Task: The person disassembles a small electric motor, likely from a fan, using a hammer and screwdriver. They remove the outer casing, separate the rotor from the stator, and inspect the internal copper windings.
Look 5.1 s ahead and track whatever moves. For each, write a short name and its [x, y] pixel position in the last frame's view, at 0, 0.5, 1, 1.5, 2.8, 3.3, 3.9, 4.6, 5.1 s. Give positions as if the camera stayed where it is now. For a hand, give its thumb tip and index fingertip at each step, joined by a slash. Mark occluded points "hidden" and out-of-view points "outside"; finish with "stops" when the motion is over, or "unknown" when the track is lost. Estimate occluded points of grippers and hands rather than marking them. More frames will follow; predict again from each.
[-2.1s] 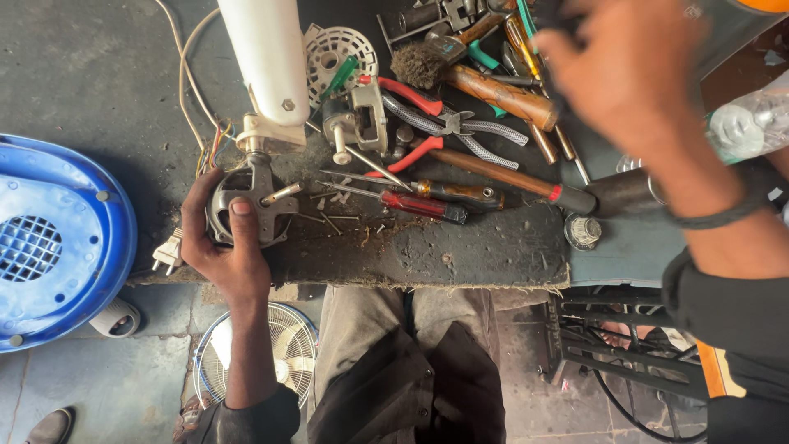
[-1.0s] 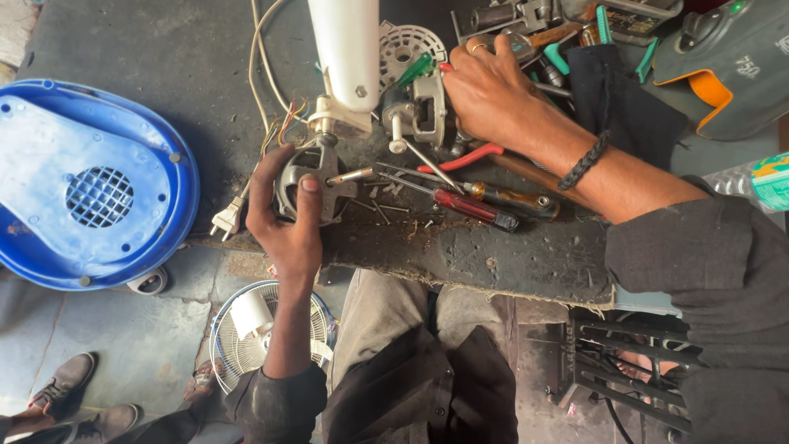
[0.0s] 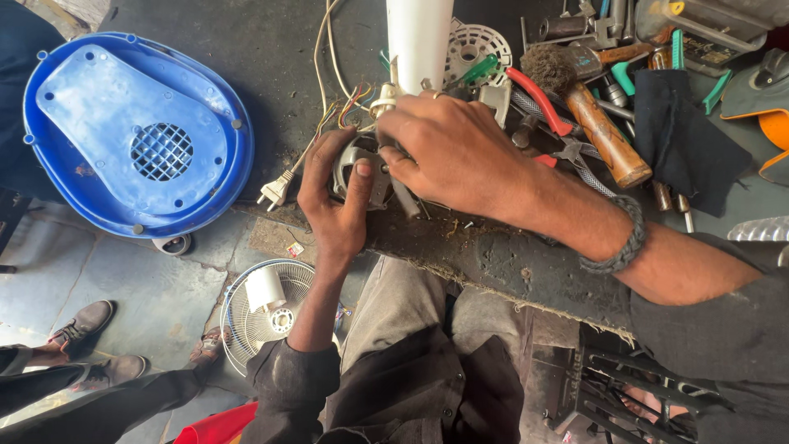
small grey sandpaper strip: [404, 197] [402, 188] [400, 180] [397, 171] [407, 176] [418, 195] [416, 195] [413, 196] [425, 206]
left hand: [367, 164]/[347, 131] [368, 165]/[347, 132] [368, 165]/[349, 133] [369, 165]/[349, 135] [373, 169]/[354, 136] [374, 172]/[355, 139] [378, 174]/[358, 140] stops
right hand: [384, 152]/[382, 122] [403, 174]/[400, 158] [411, 167]/[416, 154] [399, 172]/[416, 169] [410, 171]/[439, 182] [412, 179]/[436, 180] [424, 182]/[424, 180] [403, 178]/[427, 187] [415, 177]/[435, 182]

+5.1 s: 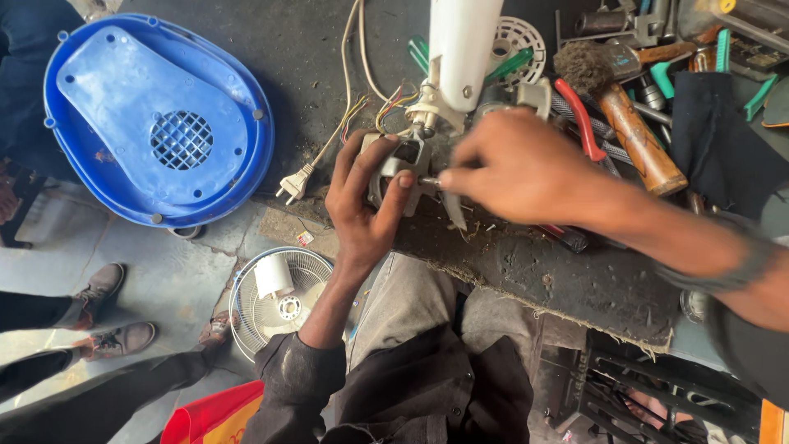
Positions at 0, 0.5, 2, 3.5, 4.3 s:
left hand: [405, 175]/[387, 140] [403, 175]/[386, 142] [401, 175]/[383, 141] [404, 175]/[388, 142] [419, 191]/[401, 154]
right hand: [444, 177]/[463, 183] [446, 175]/[457, 192] [436, 190]/[455, 191] [442, 191]/[447, 190] [438, 191]/[448, 206]

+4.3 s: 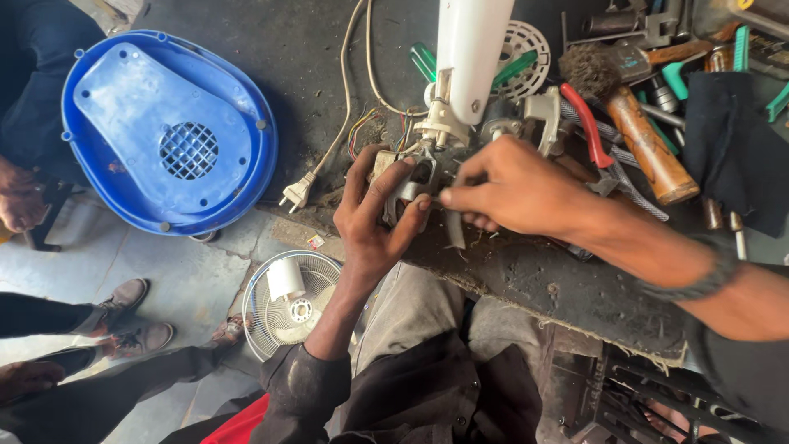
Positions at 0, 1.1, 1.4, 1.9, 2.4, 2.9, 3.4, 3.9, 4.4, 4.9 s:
right hand: [440, 200]/[451, 214] [447, 210]/[461, 212] [458, 207]/[467, 209] [455, 211]/[466, 214] [453, 213]/[449, 195] [445, 206]/[452, 209] [451, 215]/[461, 218] [458, 223]/[473, 219] [486, 222]/[485, 220] [437, 217]/[449, 214]

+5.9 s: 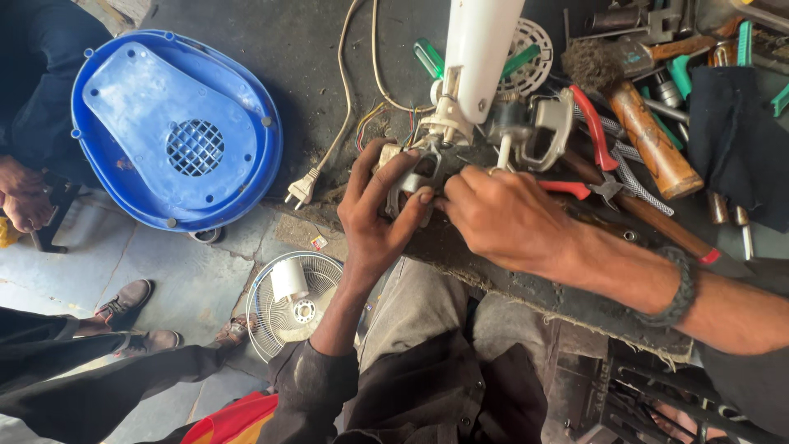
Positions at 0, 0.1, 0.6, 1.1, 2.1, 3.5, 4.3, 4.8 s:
grey metal fan motor on white stand: [412, 178] [413, 181] [412, 180] [416, 183] [417, 184] [418, 189] [418, 198] [412, 198]
small grey sandpaper strip: hidden [444, 222] hidden hidden [460, 231] hidden [470, 240] [465, 232]
left hand: [425, 192]/[407, 153] [425, 193]/[408, 155] [428, 198]/[409, 158] [432, 201]/[413, 162] [433, 205]/[417, 166] [435, 207]/[417, 169] [455, 238]/[389, 155] [439, 223]/[385, 170]
right hand: [450, 207]/[460, 205] [442, 203]/[455, 212] [455, 222]/[469, 216] [480, 217]/[476, 202] [459, 219]/[478, 226] [449, 213]/[465, 221] [468, 226]/[486, 231] [466, 221]/[480, 221]

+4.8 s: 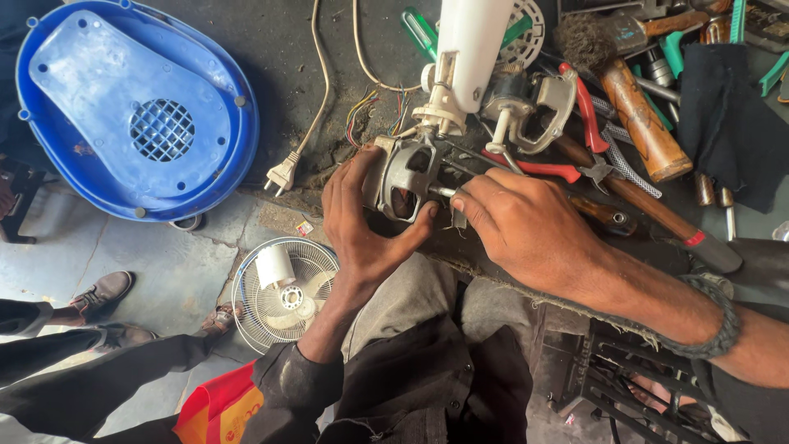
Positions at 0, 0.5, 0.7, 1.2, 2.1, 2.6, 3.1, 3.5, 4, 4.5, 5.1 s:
grey metal fan motor on white stand: [402, 180] [409, 177] [411, 181] [418, 179] [416, 180] [419, 184] stops
small grey sandpaper strip: [457, 216] [449, 215] [445, 215] [448, 212] [459, 222] [464, 227] [469, 229] [474, 227] [463, 221] [445, 221] [466, 227]
left hand: [430, 206]/[372, 150] [426, 216]/[388, 150] [429, 216]/[388, 152] [424, 204]/[392, 149] [423, 206]/[393, 156] stops
right hand: [460, 204]/[474, 204] [447, 202]/[460, 201] [448, 198]/[464, 205] [451, 193]/[463, 202] [453, 207]/[468, 210] [467, 206]/[485, 228] [468, 205]/[493, 237] [469, 207]/[476, 226] [461, 198]/[468, 227] [448, 199]/[461, 230] [466, 207]/[475, 236]

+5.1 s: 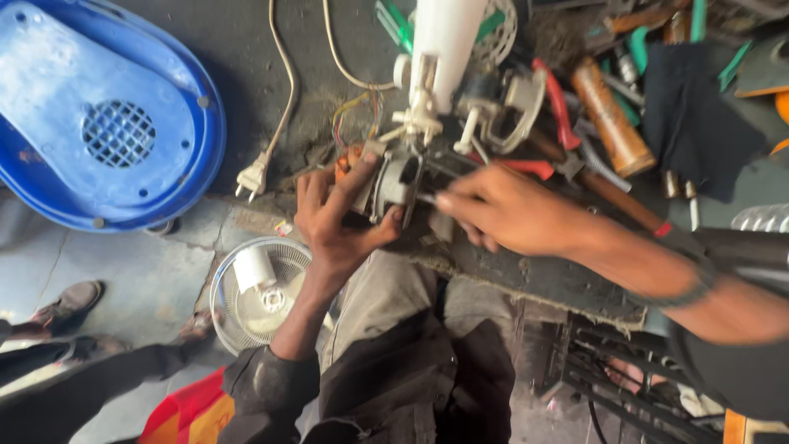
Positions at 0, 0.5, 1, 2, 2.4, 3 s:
grey metal fan motor on white stand: [393, 185] [391, 184] [386, 184] [369, 166] [363, 157] [340, 140]
small grey sandpaper strip: [441, 222] [471, 229] hidden hidden hidden hidden
left hand: [400, 207]/[368, 157] [397, 206]/[365, 156] [392, 206]/[358, 156] [389, 206]/[338, 128] [393, 197]/[326, 122] [394, 174]/[306, 98]
right hand: [440, 202]/[450, 231] [473, 213]/[483, 235] [473, 224]/[480, 185] [425, 165]/[430, 162] [408, 143]/[420, 146] [328, 82]/[368, 96]

